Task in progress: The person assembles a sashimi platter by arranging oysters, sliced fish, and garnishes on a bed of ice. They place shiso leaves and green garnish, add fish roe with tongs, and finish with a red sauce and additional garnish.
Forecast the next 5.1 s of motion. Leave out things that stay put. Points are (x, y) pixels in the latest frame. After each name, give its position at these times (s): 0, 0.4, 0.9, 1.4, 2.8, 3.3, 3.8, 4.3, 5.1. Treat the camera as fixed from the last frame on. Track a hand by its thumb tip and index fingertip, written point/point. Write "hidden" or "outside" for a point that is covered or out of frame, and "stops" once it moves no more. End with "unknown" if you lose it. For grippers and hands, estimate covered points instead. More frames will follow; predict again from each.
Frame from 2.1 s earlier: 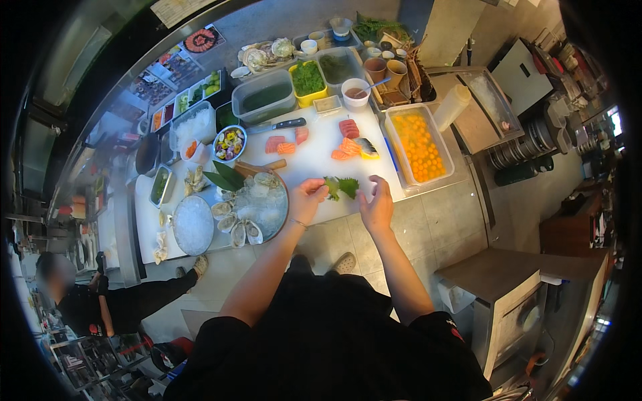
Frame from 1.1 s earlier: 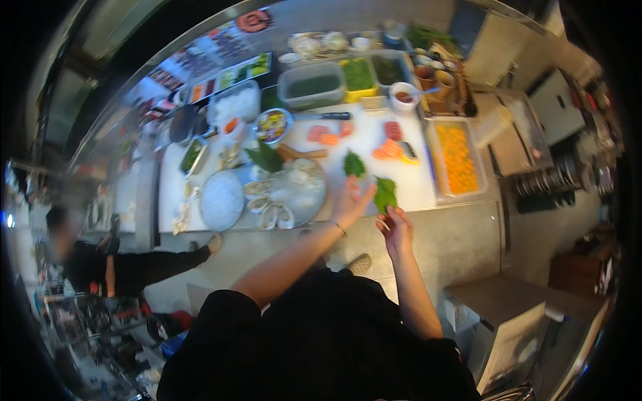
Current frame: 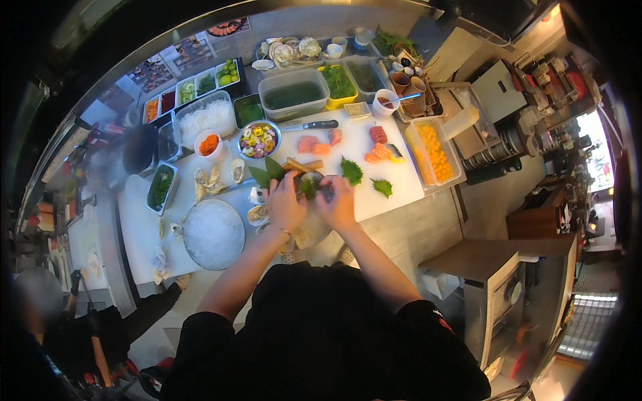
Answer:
green shiso leaf: (350, 170) (347, 170) (345, 171) (299, 219) (284, 208) (282, 211) stops
orange salmon slices: (321, 148) (321, 148) (321, 148) (321, 148) (321, 148) (321, 148) (321, 148) (318, 149) (322, 207)
left hand: (301, 197)/(296, 172) (350, 214)/(338, 194) (359, 202)/(351, 197) (307, 226)/(306, 221) (285, 216)/(275, 187) (287, 221)/(281, 186) (291, 219)/(276, 189) (291, 230)/(270, 214) (329, 202)/(322, 195)
right hand: (322, 194)/(327, 183) (352, 185)/(351, 175) (350, 173)/(349, 170) (315, 233)/(313, 229) (374, 179)/(380, 165) (326, 225)/(322, 211) (324, 225)/(320, 214) (317, 157)/(313, 144) (331, 220)/(332, 199)

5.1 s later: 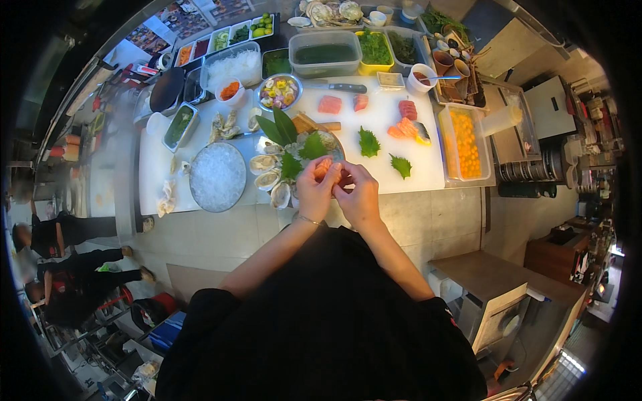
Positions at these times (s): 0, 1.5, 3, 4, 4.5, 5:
orange salmon slices: (324, 168) (292, 167) stops
pink tuna slices: (329, 104) (329, 104) (339, 103) (321, 170) (316, 150) (314, 146)
left hand: (336, 166)/(331, 158) (291, 176)/(293, 158) (307, 162)/(299, 145) (318, 170)/(320, 158) (310, 159)/(314, 145) (311, 154)/(312, 129)
right hand: (332, 185)/(338, 163) (302, 178)/(305, 169) (338, 105)/(332, 93) (326, 189)/(331, 183) (320, 163)/(325, 159) (321, 160)/(326, 154)

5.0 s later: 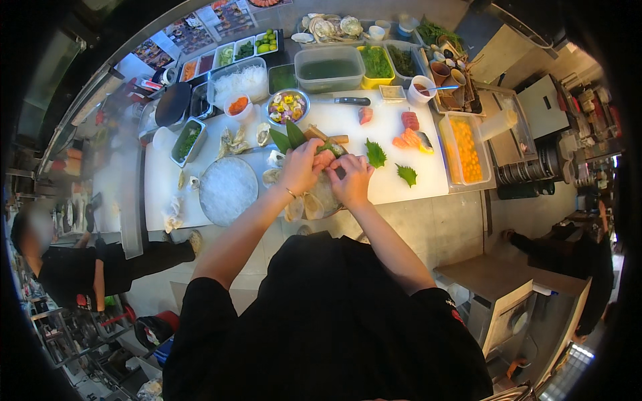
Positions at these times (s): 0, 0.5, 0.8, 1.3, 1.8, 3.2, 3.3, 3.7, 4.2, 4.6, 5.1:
green shiso leaf: (406, 174) (406, 174) (404, 174) (337, 194) (333, 178) stops
pale pink-red fish slices: (365, 115) (365, 115) (365, 115) (365, 115) (365, 115) (342, 205) (342, 202) (334, 192) (335, 190) hidden hidden
left hand: (321, 166)/(322, 143) (330, 190)/(331, 183) (333, 194)/(334, 175) (341, 203)/(330, 185) (328, 189)/(326, 163) (339, 207)/(337, 197) (339, 209)/(335, 196) (329, 197)/(325, 167) (332, 196)/(327, 166) (349, 163)/(332, 139) (369, 81)/(362, 77)
right hand: (331, 172)/(335, 167) (343, 188)/(342, 174) (413, 179)/(418, 171) (344, 196)/(352, 197) (339, 191)/(339, 188) (339, 213)/(352, 194) (339, 209)/(353, 190) (338, 196)/(343, 189) (364, 165)/(367, 161) (375, 68)/(376, 65) (374, 68)/(381, 67)

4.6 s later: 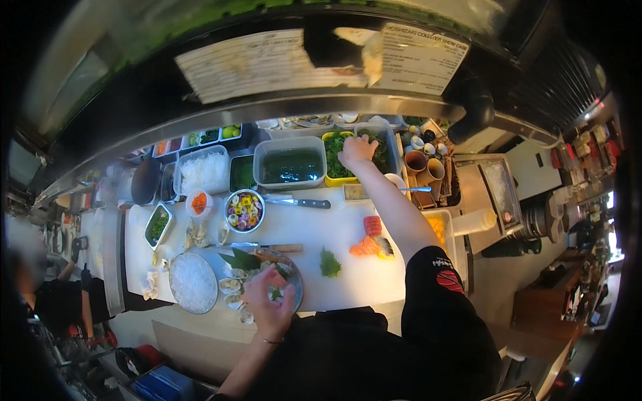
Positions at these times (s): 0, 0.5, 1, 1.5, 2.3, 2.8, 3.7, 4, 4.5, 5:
parsley sprig: hidden (348, 157) (348, 149) (347, 182) (347, 259) (285, 266) (286, 284) (287, 289) stops
dark feathery herb sprig: hidden hidden hidden hidden hidden hidden hidden (373, 142) (379, 142) (252, 255)
left hand: (291, 290)/(275, 268) (332, 180)/(326, 173) (336, 170)/(335, 167) (341, 197)/(344, 200) (167, 193)/(161, 181) (273, 280)/(273, 274) (326, 289)/(318, 278) (344, 305)/(334, 296) (254, 310)/(245, 301) (235, 293)/(231, 282)
right hand: (345, 155)/(348, 150) (342, 159)/(351, 155) (342, 154)/(347, 155) (346, 190)/(345, 188) (340, 272)/(341, 267) (287, 279)/(284, 269) (372, 163)/(366, 152) (377, 148)/(372, 138) (389, 140)/(388, 132) (272, 255)/(269, 247)

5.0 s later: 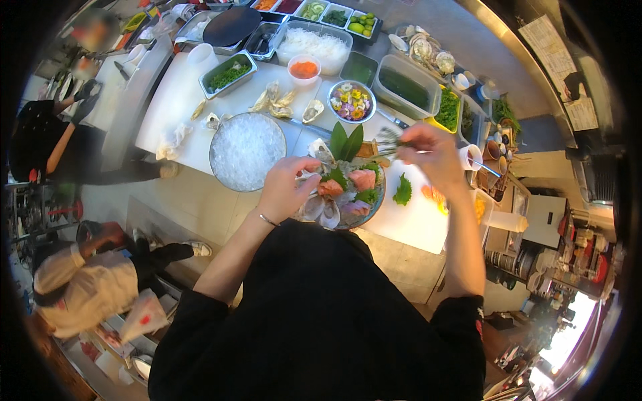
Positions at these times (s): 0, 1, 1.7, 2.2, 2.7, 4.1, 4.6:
dark feathery herb sprig: (391, 141) (343, 163) (347, 163) (347, 163) (347, 163) hidden hidden
small edible flower: hidden hidden (342, 104) (380, 116) (348, 180) hidden hidden
black-handled spoon: hidden hidden hidden hidden hidden (280, 28) (270, 42)
left hand: (316, 178)/(317, 164) (306, 169)/(307, 156) (294, 190)/(290, 180) (295, 196)/(296, 182) (302, 203)/(304, 187) (224, 186)/(223, 178) (233, 185)/(231, 177)
right hand: (402, 152)/(405, 143) (351, 172)/(345, 162) (346, 115)/(349, 112) (377, 121)/(383, 121) (344, 200)/(347, 198) (284, 46)/(275, 44) (267, 46)/(265, 41)

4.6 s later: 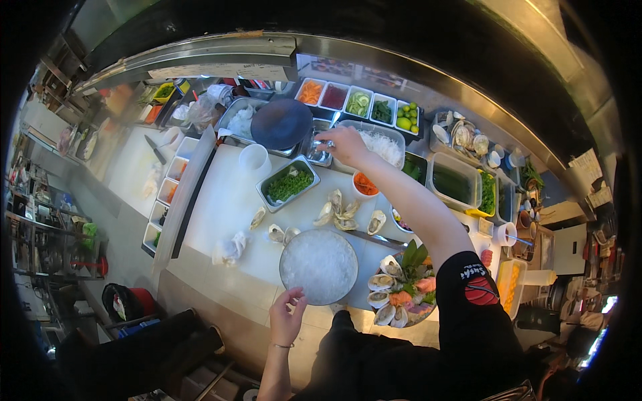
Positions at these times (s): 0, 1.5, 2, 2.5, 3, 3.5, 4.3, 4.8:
black-handled spoon: (323, 143) (511, 308) (504, 307) (513, 304) (515, 302) (510, 298) (445, 282) (500, 290)
small egg yolk: hidden hidden (496, 303) (504, 297) (507, 293) (502, 288) (423, 281) hidden
left hand: (306, 299)/(302, 290) (425, 293)/(420, 281) (499, 321)/(495, 303) (515, 306)/(516, 297) (501, 309)/(500, 299) (451, 311)/(451, 306) (414, 275)/(409, 263) (421, 287)/(421, 275)
right hand: (321, 148)/(318, 142) (520, 311)/(516, 311) (516, 310)/(512, 312) (525, 312)/(522, 311) (525, 310)/(521, 313) (522, 307)/(518, 308) (471, 279)/(466, 281) (509, 311)/(509, 308)

